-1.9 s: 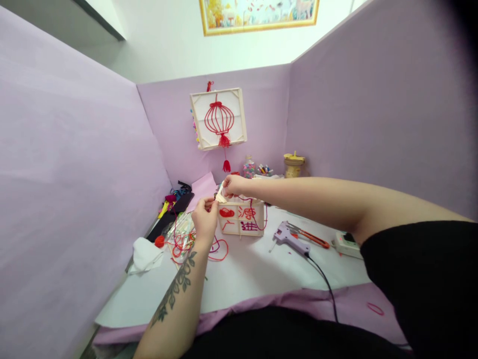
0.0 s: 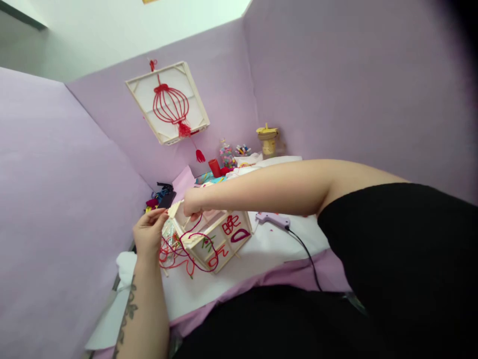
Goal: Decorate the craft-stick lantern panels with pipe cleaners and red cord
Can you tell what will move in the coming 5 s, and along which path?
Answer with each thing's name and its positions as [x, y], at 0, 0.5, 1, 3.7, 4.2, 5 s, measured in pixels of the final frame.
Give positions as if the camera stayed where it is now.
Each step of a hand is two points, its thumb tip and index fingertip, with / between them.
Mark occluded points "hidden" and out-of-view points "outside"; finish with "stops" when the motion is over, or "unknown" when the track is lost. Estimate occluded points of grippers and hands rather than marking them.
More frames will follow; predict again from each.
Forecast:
dark red cord: [173, 244] [171, 248] [160, 247] [236, 138] [226, 131] [147, 228]
left hand: [168, 214]/[163, 210] [170, 214]/[166, 210] [166, 221]/[162, 212] [164, 208]/[168, 206] [144, 211]/[156, 218] [99, 118]/[151, 150]

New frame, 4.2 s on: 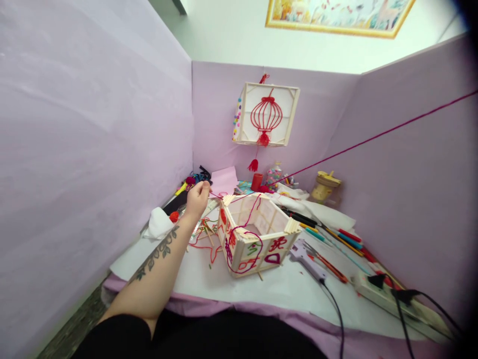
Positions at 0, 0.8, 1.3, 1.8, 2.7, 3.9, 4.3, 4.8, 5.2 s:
craft-stick lantern box with decorated panels: [258, 234] [258, 234] [255, 234] [254, 218] [261, 219] [263, 220] [256, 216] [260, 219] [260, 219]
dark red cord: [329, 159] [318, 211] [215, 154] [259, 161] [232, 191] [236, 210] [230, 189] [245, 193] [279, 158]
left hand: [208, 182]/[211, 193] [358, 115]/[372, 156] [219, 40]/[232, 59] [308, 100]/[306, 115] [281, 202]/[275, 208] [283, 207]/[283, 212] [238, 159]/[237, 160] [264, 173]/[265, 173] [237, 187]/[236, 183]

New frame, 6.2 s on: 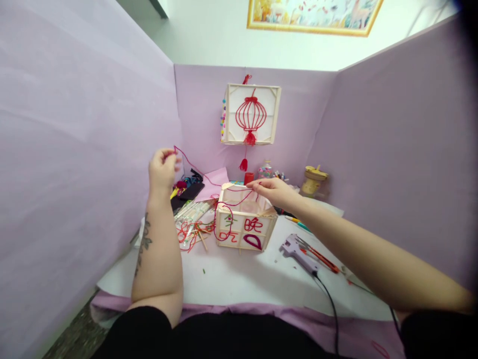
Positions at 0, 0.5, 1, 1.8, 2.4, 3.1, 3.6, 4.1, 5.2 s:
craft-stick lantern box with decorated panels: [244, 218] [244, 218] [244, 218] [244, 218] [244, 218] [242, 219] [249, 203] [252, 210] [240, 221]
dark red cord: [202, 176] [247, 194] [237, 203] [253, 196] [215, 211] [211, 213] [220, 210] [235, 205] [229, 240]
left hand: [174, 154]/[173, 157] [251, 189]/[254, 180] [253, 186]/[254, 189] [256, 193]/[259, 194] [241, 176]/[240, 180] [233, 171]/[233, 174] [235, 168]/[236, 170] [246, 182]/[247, 185] [243, 209]/[242, 217]
right hand: [250, 186]/[247, 189] [252, 183]/[247, 174] [265, 178]/[256, 172] [259, 191]/[259, 196] [266, 177]/[269, 182] [236, 191]/[227, 186] [245, 174]/[237, 172] [254, 181]/[249, 173] [250, 211]/[248, 204]

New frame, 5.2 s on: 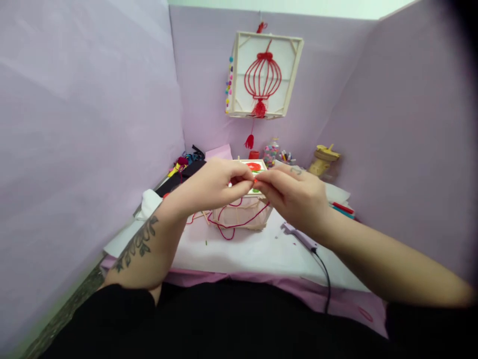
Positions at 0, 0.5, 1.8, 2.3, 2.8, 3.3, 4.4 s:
craft-stick lantern box with decorated panels: [243, 197] [243, 192] [243, 192] [243, 192] [243, 192] [243, 192] [250, 190]
dark red cord: [232, 214] [230, 223] [229, 237] [230, 242] [229, 220] [225, 210] [244, 210]
left hand: [249, 183]/[247, 192] [240, 206]/[240, 209] [204, 185]/[204, 185] [182, 182]/[191, 177] [259, 245]/[266, 234] [252, 220]/[253, 221] [253, 229]/[253, 232]
right hand: [256, 185]/[255, 178] [259, 205]/[261, 211] [259, 252]/[264, 263] [256, 254]/[261, 266] [267, 250]/[267, 259] [279, 234]/[275, 236] [268, 211]/[267, 219]

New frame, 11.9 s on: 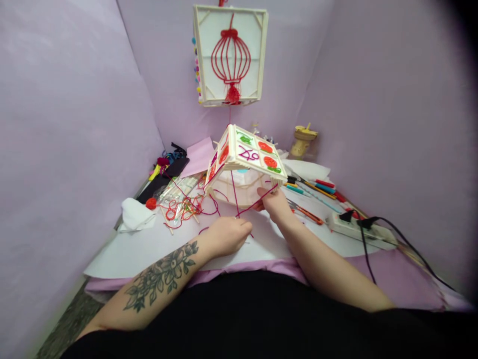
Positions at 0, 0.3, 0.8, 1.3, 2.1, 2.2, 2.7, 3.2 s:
craft-stick lantern box with decorated panels: [244, 170] [239, 174] [226, 178] [221, 181] stops
dark red cord: [236, 204] [235, 212] [231, 215] [234, 217] [213, 234] [213, 230] [209, 231] [208, 214]
left hand: [245, 234]/[244, 234] [247, 239]/[245, 240] [247, 242]/[246, 242] [229, 217]/[233, 218] [181, 193]/[184, 195] [184, 198]/[187, 200] stops
right hand: [257, 191]/[255, 194] [254, 193]/[254, 189] [246, 192]/[248, 184] [249, 212]/[244, 210] [213, 290]/[194, 280] [201, 290]/[185, 277] [222, 247]/[218, 231] [205, 238]/[195, 232]

